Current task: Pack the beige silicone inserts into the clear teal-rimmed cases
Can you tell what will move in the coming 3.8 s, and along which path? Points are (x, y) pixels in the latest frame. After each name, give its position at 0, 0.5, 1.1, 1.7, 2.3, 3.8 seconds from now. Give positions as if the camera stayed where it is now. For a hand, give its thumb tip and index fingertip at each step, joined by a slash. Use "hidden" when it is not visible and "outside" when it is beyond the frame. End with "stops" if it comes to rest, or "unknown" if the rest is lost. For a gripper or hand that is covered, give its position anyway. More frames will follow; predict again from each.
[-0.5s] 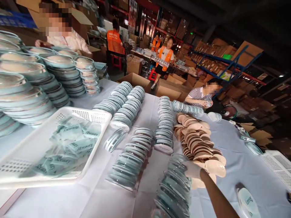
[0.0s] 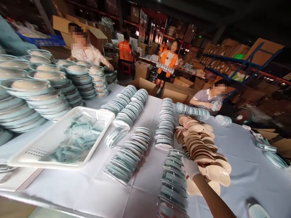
white plastic basket of sachets: (68, 138) (68, 138) (68, 138) (68, 138) (86, 151) (75, 156)
row of clear teal-rimmed cases: (130, 154) (130, 154) (140, 148) (139, 150) stops
row of clear teal-rimmed cases: (173, 185) (174, 167) (169, 145) stops
right hand: (180, 165)/(181, 162) (174, 153)/(172, 156) (142, 127)/(145, 128) (143, 112)/(149, 113) (101, 129)/(103, 122) (145, 132)/(146, 130)

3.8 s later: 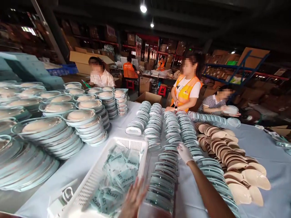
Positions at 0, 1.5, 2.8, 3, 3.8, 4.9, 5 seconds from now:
white plastic basket of sachets: (114, 179) (117, 166) stops
row of closed teal-rimmed cases: (154, 123) (154, 123) (154, 123) (154, 123) (157, 122) (161, 122) (160, 121)
left hand: outside/(139, 182) (143, 211)/(140, 198) (143, 123)/(143, 121) (150, 122)/(149, 120) (152, 124)/(151, 123) (143, 108)/(142, 107) (145, 108)/(144, 107)

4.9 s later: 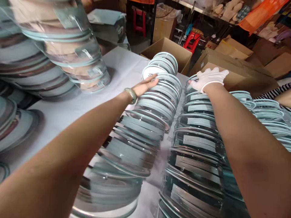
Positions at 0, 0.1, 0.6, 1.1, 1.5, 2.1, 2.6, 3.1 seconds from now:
row of closed teal-rimmed cases: (198, 130) (199, 128) (205, 131) (193, 123) (198, 124) (193, 138) stops
row of closed teal-rimmed cases: (145, 121) (150, 122) (158, 119) (158, 110) (156, 116) stops
left hand: (158, 79)/(156, 74) (164, 82)/(162, 77) (138, 49)/(137, 50) (172, 62)/(163, 53) (186, 53)/(176, 44) (151, 135)/(146, 122) unknown
right hand: (187, 72)/(202, 75) (188, 63)/(199, 70) (198, 39)/(199, 36) (192, 87)/(194, 81) (211, 81)/(208, 83) unknown

